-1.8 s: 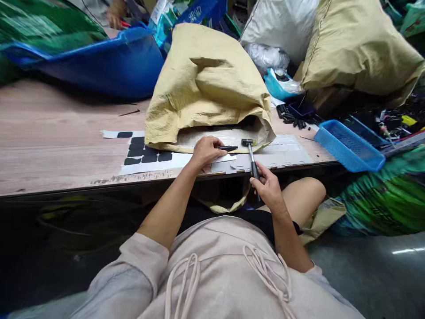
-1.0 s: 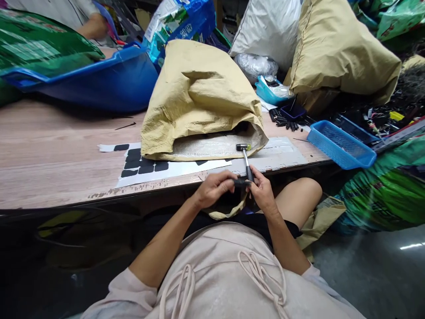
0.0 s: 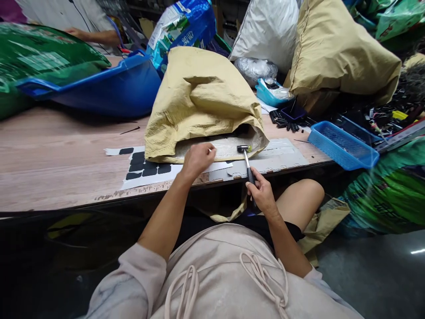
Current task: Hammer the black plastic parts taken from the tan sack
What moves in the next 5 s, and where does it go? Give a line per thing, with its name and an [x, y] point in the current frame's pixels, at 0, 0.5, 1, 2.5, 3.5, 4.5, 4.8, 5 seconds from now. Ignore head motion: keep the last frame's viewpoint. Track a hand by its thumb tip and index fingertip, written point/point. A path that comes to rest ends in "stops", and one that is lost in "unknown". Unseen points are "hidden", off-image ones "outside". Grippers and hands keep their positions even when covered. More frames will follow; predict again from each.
small mallet with black grip: [248, 168] [249, 168] [249, 166] [232, 168] [243, 170] [241, 167] stops
left hand: [217, 151]/[215, 155] [202, 139]/[204, 133] [213, 152]/[213, 150] [220, 159]/[221, 156] [218, 158]/[217, 155] [228, 207]/[228, 203] [208, 150]/[207, 157] [194, 140]/[195, 136]
right hand: [245, 182]/[247, 166] [246, 183]/[248, 167] [245, 181]/[248, 167] [236, 188]/[233, 173] [242, 182]/[244, 170] stops

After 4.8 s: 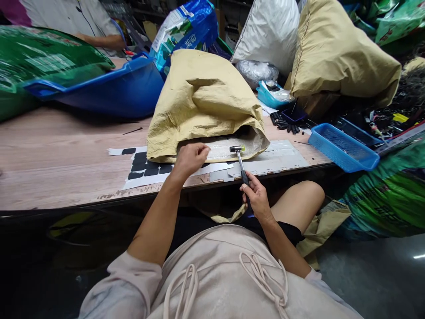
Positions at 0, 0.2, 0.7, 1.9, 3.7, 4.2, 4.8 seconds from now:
small mallet with black grip: [242, 168] [241, 168] [241, 167] [229, 176] hidden hidden [249, 170]
black plastic part: hidden hidden [207, 140] [217, 164] hidden hidden hidden
left hand: [208, 151]/[207, 158] [195, 142]/[195, 138] [211, 145]/[209, 144] [220, 168]/[215, 165] [230, 207]/[231, 205] [204, 149]/[202, 148] [219, 158]/[217, 156]
right hand: [240, 185]/[242, 170] [241, 185]/[242, 169] [240, 184]/[241, 170] [237, 197]/[232, 177] unknown

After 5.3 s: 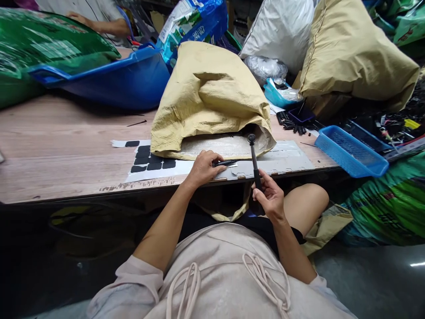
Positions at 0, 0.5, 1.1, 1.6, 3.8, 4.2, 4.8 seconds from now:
small mallet with black grip: [255, 165] [247, 170] [237, 178] [256, 170] stops
bunch of black plastic parts: hidden hidden hidden hidden hidden [232, 140] [220, 141]

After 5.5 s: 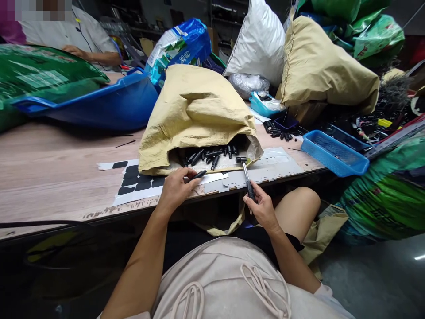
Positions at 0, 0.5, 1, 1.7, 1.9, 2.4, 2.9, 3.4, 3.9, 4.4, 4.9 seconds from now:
small mallet with black grip: [248, 179] [239, 183] [229, 188] [234, 187] [246, 180] [248, 181] [247, 182] [247, 181] [248, 181] [236, 187] [239, 185]
black plastic part: [195, 176] [215, 177] [215, 177] [215, 177] [215, 177] [234, 209] hidden hidden hidden hidden hidden
left hand: [199, 178]/[197, 177] [216, 180]/[216, 176] [216, 181]/[217, 175] [216, 181]/[216, 175] [216, 180]/[216, 176] [232, 210]/[235, 206] [236, 216]/[236, 218] [215, 153]/[215, 151] [218, 180]/[217, 177] [217, 180]/[216, 177] [215, 180]/[215, 178]

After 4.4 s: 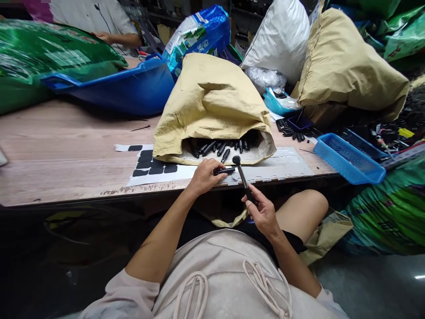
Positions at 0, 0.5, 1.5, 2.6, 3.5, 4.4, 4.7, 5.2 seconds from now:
small mallet with black grip: [244, 182] [248, 181] [254, 179] [254, 179] [253, 179] [253, 179] [255, 179] [249, 184]
black plastic part: hidden hidden hidden hidden [195, 153] [200, 165] [224, 170] [227, 170]
left hand: [225, 173]/[225, 170] [223, 173]/[223, 171] [225, 174]/[225, 171] [227, 216]/[232, 209] [198, 156]/[194, 156] [198, 171]/[197, 169] [219, 175]/[219, 171] [221, 174]/[224, 169]

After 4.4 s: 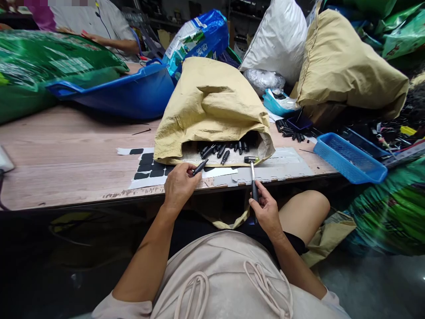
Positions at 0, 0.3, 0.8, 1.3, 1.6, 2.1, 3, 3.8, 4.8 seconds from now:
small mallet with black grip: [253, 180] [255, 180] [249, 185] [239, 187] [242, 178] [237, 183] [237, 184] [245, 184] [239, 188]
black plastic part: [200, 167] [224, 172] stops
left hand: [198, 173]/[197, 171] [219, 177]/[219, 173] [221, 176]/[224, 171] [222, 172]/[225, 171] [221, 169]/[225, 171] [220, 168]/[224, 172] [221, 170]/[224, 174] [221, 169]/[221, 176] [221, 176]/[226, 174]
right hand: [249, 197]/[252, 180] [250, 194]/[255, 181] [246, 195]/[244, 180] [238, 196]/[233, 176] [241, 190]/[238, 170] [237, 194]/[233, 173] [237, 194]/[233, 173] [244, 193]/[244, 174] [238, 198]/[235, 178]

